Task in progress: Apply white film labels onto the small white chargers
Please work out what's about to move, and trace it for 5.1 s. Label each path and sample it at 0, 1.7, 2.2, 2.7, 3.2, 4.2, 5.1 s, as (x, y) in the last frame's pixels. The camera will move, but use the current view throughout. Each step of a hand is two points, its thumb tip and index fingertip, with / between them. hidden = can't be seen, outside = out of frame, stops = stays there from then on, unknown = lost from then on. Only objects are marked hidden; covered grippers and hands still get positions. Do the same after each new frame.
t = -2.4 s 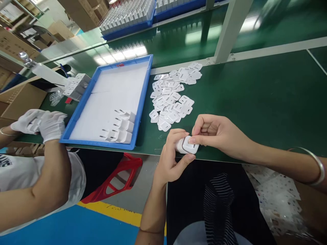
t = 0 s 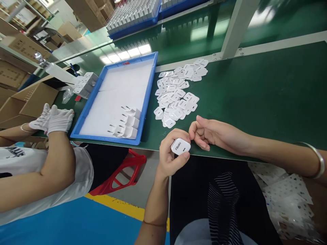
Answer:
small white charger: (180, 148) (82, 124) (116, 124) hidden hidden (120, 121) (120, 121)
small white charger: hidden hidden hidden hidden outside (178, 136) (187, 134)
white film label: hidden hidden hidden hidden hidden (193, 102) (203, 127)
left hand: (193, 156)/(190, 144) (95, 120)/(83, 113) (116, 105)/(119, 117) (109, 99)/(118, 114) (94, 114)/(97, 113) (197, 137)/(182, 127) (198, 145)/(192, 127)
right hand: (196, 113)/(193, 139) (196, 117)/(194, 140) (194, 120)/(194, 141) (268, 85)/(258, 86) outside (192, 106)/(196, 107) (200, 118)/(207, 124)

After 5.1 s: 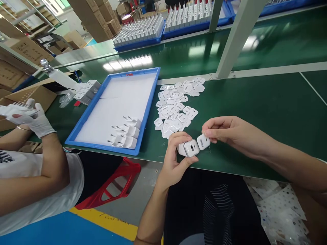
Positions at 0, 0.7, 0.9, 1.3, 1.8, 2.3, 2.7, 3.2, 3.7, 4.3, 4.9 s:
small white charger: (189, 148) (193, 149) (192, 149) (192, 148) (193, 149) (193, 149) (193, 148) (195, 148) (196, 148) (196, 147) (189, 153)
white film label: (203, 142) (197, 148) (197, 148) (196, 148) (197, 149) (197, 149) (197, 148) (196, 148) (196, 147) (193, 148) (187, 154)
left hand: (198, 159)/(192, 141) (201, 161)/(195, 141) (202, 160)/(195, 140) (201, 161)/(195, 140) (202, 161)/(196, 141) (203, 161)/(195, 141) (202, 161)/(195, 140) (204, 161)/(195, 140) (202, 160)/(194, 140) (199, 161)/(196, 141) (200, 162)/(195, 150)
right hand: (201, 134)/(206, 139) (195, 142)/(202, 144) (196, 142)/(201, 144) (196, 142)/(200, 145) (195, 143)/(201, 144) (195, 143)/(202, 144) (196, 142)/(202, 144) (196, 139)/(201, 144) (196, 139)/(200, 144) (202, 127)/(203, 141) (199, 132)/(201, 146)

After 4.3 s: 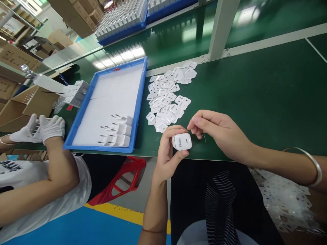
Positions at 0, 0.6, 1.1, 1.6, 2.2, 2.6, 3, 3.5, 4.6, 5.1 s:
small white charger: (181, 142) (177, 148) (175, 150) (177, 152) (185, 149) (184, 151) (179, 155) (71, 105) (112, 121) hidden
white film label: (183, 142) (177, 148) (176, 150) (178, 152) (187, 149) (186, 151) (180, 155) hidden hidden hidden
left hand: (190, 155)/(185, 134) (191, 155)/(185, 143) (190, 157)/(186, 147) (190, 152)/(187, 147) (192, 153)/(193, 144) (189, 150)/(193, 148) (191, 150)/(187, 152) (87, 108)/(74, 94) (110, 110)/(116, 111) (176, 150)/(182, 146)
right hand: (190, 118)/(192, 133) (187, 124)/(191, 138) (183, 131)/(188, 144) (183, 135)/(188, 145) (184, 129)/(191, 143) (185, 131)/(191, 144) (183, 129)/(189, 143) (185, 125)/(188, 137) (187, 120)/(188, 133) (199, 94)/(191, 110)

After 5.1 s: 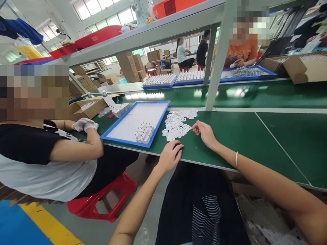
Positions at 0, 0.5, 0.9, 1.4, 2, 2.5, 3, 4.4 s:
white film label: hidden hidden hidden (171, 137) (177, 139) (209, 115) (208, 115) (205, 116)
white film label: hidden hidden hidden (179, 135) (184, 130) (211, 114) stops
left hand: (180, 148)/(183, 147) (173, 143)/(171, 134) (171, 142)/(171, 139) (172, 139)/(172, 137) (178, 139)/(176, 136) (212, 118)/(207, 117) (212, 115)/(214, 112) (210, 116)/(211, 116)
right hand: (196, 120)/(193, 129) (193, 127)/(194, 123) (185, 131)/(184, 128) (177, 135)/(176, 135) (179, 133)/(183, 133) (212, 112)/(213, 116) (211, 110)/(208, 114) (210, 113)/(213, 116)

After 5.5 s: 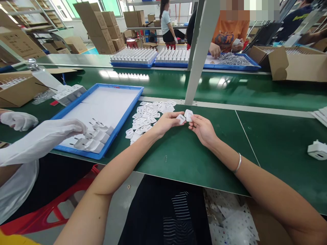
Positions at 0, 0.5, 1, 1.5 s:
white film label: (189, 116) (186, 118) (184, 123) (182, 120)
left hand: (184, 120)/(188, 115) (186, 119)/(187, 116) (182, 126)/(188, 123) (179, 119)/(183, 116)
right hand: (189, 116)/(190, 119) (186, 118)/(187, 119) (187, 123)/(185, 124) (185, 119)/(184, 122)

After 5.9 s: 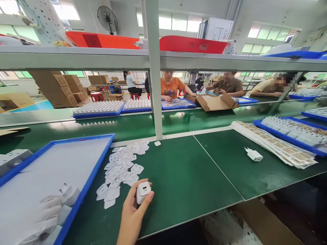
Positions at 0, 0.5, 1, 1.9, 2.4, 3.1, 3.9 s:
white film label: (157, 144) (157, 144) (157, 144) (157, 144) (161, 146) (161, 144) (162, 173)
small white charger: (144, 192) (147, 189) (152, 201) (144, 203) (141, 204) (133, 200) (145, 207)
small white charger: (254, 155) (254, 155) (223, 158) (147, 202) (144, 201) (142, 199) (148, 196)
left hand: (155, 190)/(150, 184) (158, 190)/(150, 181) (164, 203)/(159, 192) (161, 205)/(156, 183) (148, 201)/(152, 180) (145, 195)/(144, 180) (161, 203)/(156, 187)

